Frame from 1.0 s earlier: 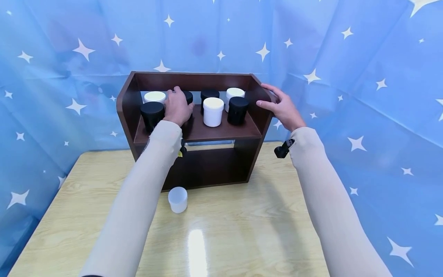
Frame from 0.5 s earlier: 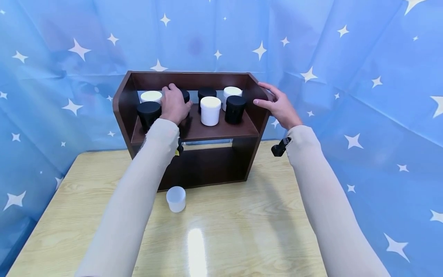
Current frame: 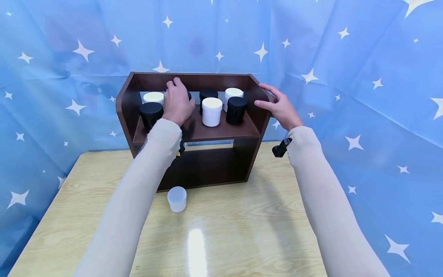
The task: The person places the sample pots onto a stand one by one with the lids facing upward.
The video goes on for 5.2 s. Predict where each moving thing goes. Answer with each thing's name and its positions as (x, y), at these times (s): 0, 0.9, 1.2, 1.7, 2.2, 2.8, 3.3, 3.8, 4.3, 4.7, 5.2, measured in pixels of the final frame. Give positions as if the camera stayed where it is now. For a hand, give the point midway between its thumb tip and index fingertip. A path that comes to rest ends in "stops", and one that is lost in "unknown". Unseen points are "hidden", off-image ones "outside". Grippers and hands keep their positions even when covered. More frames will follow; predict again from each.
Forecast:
left hand: (191, 88) (193, 93) (198, 114) (200, 146) (195, 169) (188, 180) (187, 188) (187, 194) stops

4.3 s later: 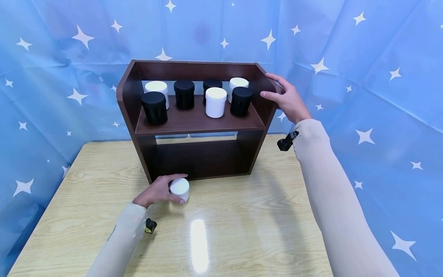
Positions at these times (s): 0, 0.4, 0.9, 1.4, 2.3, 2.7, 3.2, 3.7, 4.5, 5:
white sample pot with lid: (179, 190) (180, 190) (180, 191) (178, 191) (176, 188) (177, 183) (179, 177) (182, 170) (185, 137) (187, 118)
left hand: (191, 189) (191, 190) (191, 190) (189, 190) (188, 187) (190, 182) (192, 175) (195, 168) (198, 131) (197, 109)

